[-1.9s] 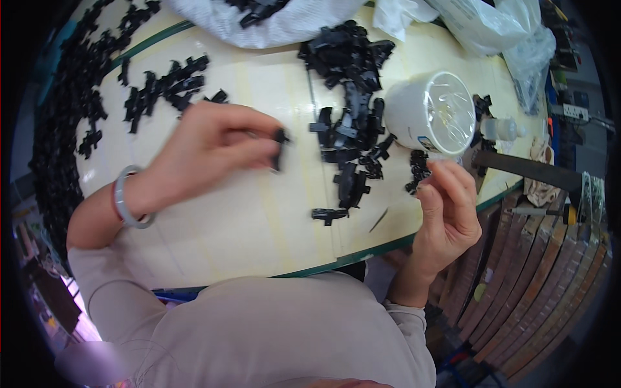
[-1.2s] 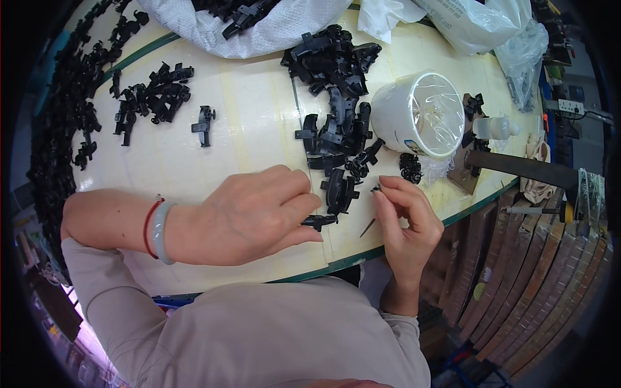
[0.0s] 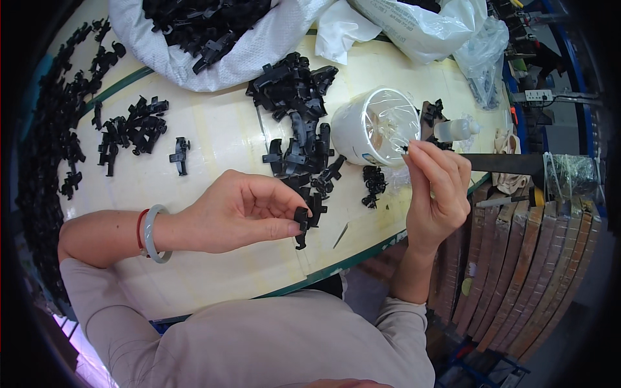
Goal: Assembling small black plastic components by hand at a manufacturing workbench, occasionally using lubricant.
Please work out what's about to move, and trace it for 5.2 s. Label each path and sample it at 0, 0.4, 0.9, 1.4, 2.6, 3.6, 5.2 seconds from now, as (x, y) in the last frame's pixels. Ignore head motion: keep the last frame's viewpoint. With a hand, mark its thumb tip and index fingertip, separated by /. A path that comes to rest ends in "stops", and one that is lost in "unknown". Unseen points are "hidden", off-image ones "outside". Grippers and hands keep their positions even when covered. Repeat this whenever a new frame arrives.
black plastic clip: (302, 227) (306, 217) (314, 209) (313, 203) (172, 153) stops
black plastic clip: hidden hidden hidden hidden (300, 206) hidden (322, 207)
small black plastic roller: (406, 148) (396, 136) (351, 189) (326, 189) (179, 141) stops
small black plastic roller: hidden hidden hidden hidden hidden (367, 212) (338, 211)
left hand: (291, 234)/(305, 216) (295, 222)/(311, 210) (301, 207)/(317, 196) (299, 204)/(315, 193) (159, 160)/(161, 140) (296, 213)/(318, 201) (312, 209)/(327, 203)
right hand: (406, 160)/(413, 148) (402, 148)/(404, 133) (349, 197)/(355, 184) (327, 200)/(329, 189) (344, 204)/(348, 190) (378, 215)/(370, 201) (340, 217)/(342, 206)

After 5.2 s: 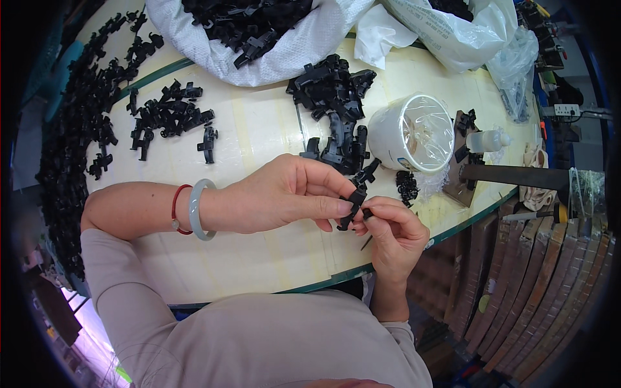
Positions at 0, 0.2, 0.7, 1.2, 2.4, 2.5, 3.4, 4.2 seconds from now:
black plastic clip: (351, 209) (351, 212) (351, 207) (344, 213) (353, 198) (354, 198) (263, 156) (224, 150)
small black plastic roller: (367, 213) (365, 217) (365, 220) (438, 178) (367, 192) (369, 190) (272, 146) (235, 142)
left hand: (342, 209)/(357, 204) (342, 212)/(357, 207) (340, 207)/(354, 205) (336, 215)/(347, 210) (344, 195)/(359, 184) (345, 195)/(360, 184) (253, 156)/(263, 138) (328, 224)/(345, 216)
right hand: (369, 220)/(371, 209) (365, 223)/(369, 211) (359, 227)/(367, 211) (434, 189)/(446, 174) (366, 202)/(374, 190) (368, 200)/(375, 189) (418, 204)/(432, 188) (381, 215)/(386, 210)

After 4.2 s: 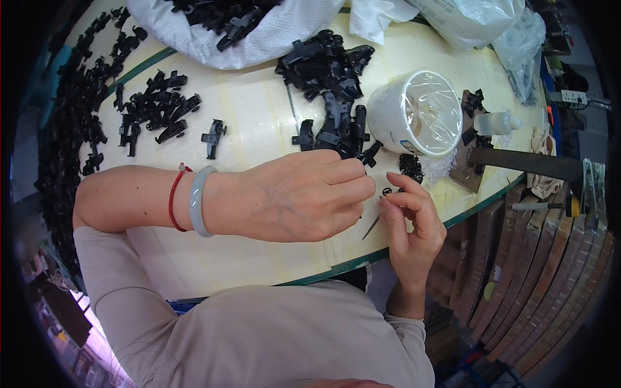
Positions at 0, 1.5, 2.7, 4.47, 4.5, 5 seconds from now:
black plastic clip: hidden (345, 201) (351, 201) (220, 140) stops
small black plastic roller: (387, 192) (419, 189) (434, 167) (231, 130) stops
left hand: (328, 213)/(346, 204) (338, 199)/(355, 188) (343, 200)/(355, 185) (208, 142)/(215, 117) (207, 142)/(213, 116) (302, 191)/(324, 170)
right hand: (385, 201)/(390, 197) (416, 199)/(423, 182) (433, 177)/(441, 160) (377, 187)/(383, 175) (371, 186)/(377, 174) (369, 194)/(374, 185)

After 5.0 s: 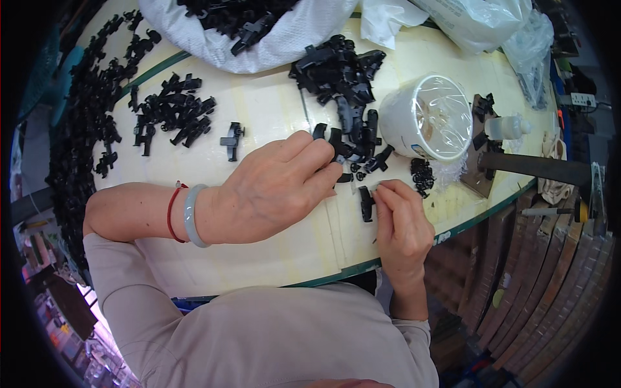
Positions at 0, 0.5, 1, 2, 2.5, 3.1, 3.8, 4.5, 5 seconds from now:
black plastic clip: (338, 178) (332, 208) (337, 214) (351, 191) (349, 190) (348, 193) (345, 193) (231, 136) (231, 136)
black plastic clip: (366, 204) (366, 204) (366, 204) (366, 204) (366, 204) (366, 204) (366, 204) (366, 204) (350, 215)
small black plastic roller: (376, 189) (403, 208) (446, 185) (381, 185) (361, 183) (359, 184) (355, 183) (241, 126) (241, 126)
small black plastic roller: hidden hidden hidden hidden hidden hidden hidden (414, 197) (421, 212)
left hand: (314, 194)/(336, 173) (314, 209)/(330, 204) (330, 225)/(343, 204) (343, 192)/(365, 172) (338, 194)/(356, 179) (337, 195)/(354, 180) (333, 197)/(348, 181) (202, 148)/(206, 123) (340, 225)/(363, 211)
right hand: (380, 197)/(385, 189) (403, 214)/(402, 197) (438, 193)/(448, 182) (394, 196)/(400, 179) (368, 191)/(378, 176) (369, 193)/(371, 182) (355, 196)/(363, 178) (416, 209)/(426, 196) (425, 213)/(428, 203)

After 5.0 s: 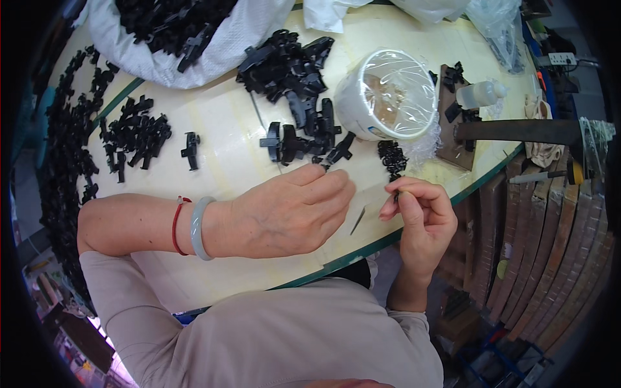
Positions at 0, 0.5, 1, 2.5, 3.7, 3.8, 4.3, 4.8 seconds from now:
black plastic clip: (191, 150) (191, 150) (191, 150) (191, 150) (191, 150) (191, 150) (191, 150) (191, 138)
black plastic clip: (322, 210) (308, 221) (306, 224) (321, 212) (325, 196) (325, 196) (323, 201) (228, 175)
small black plastic roller: (397, 196) (399, 195) (388, 188) (405, 96) (330, 187) (329, 188) (324, 191) (238, 166)
left hand: (315, 220)/(335, 204) (302, 233)/(296, 226) (302, 237)/(307, 219) (315, 210)/(334, 198) (316, 198)/(335, 178) (316, 197)/(334, 179) (315, 205)/(332, 184) (217, 181)/(222, 156)
right hand: (402, 196)/(403, 185) (400, 203)/(395, 186) (397, 195)/(393, 175) (417, 112)/(416, 96) (343, 193)/(344, 184) unknown

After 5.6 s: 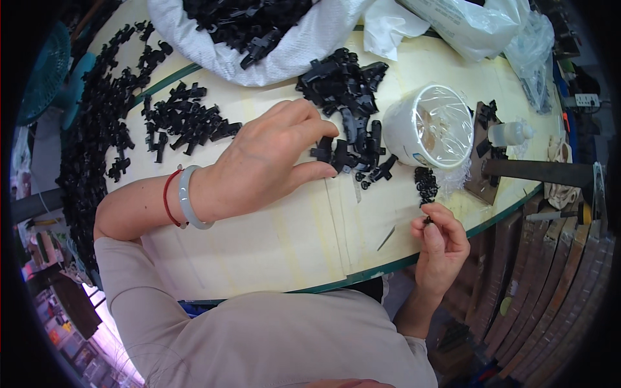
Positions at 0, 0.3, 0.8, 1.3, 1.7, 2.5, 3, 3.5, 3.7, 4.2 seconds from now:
black plastic clip: hidden hidden hidden hidden hidden (244, 164) (244, 164) (245, 152) (240, 146) (228, 128)
black plastic clip: (323, 150) (324, 155) (322, 158) (326, 156) (339, 164) (353, 213) (354, 215) (303, 199) (264, 170) hidden
small black plastic roller: (428, 220) (422, 220) (425, 218) (459, 160) (440, 128) (370, 208) (365, 208) (313, 198) (276, 168) hidden
left hand: (324, 173)/(332, 135) (315, 175)/(326, 143) (314, 177)/(324, 145) (321, 178)/(334, 143) (330, 179)/(352, 150) (348, 211)/(368, 202) (346, 214)/(365, 203) (295, 211)/(306, 196) (253, 172)/(258, 157) (316, 170)/(323, 142)
right hand: (428, 227)/(430, 215) (422, 226)/(423, 212) (426, 225)/(428, 211) (461, 168)/(473, 157) (450, 141)/(451, 128) (374, 221)/(383, 206) (368, 221)/(372, 205) (424, 213)/(439, 201) (424, 203)/(433, 191) (430, 213)/(434, 212)

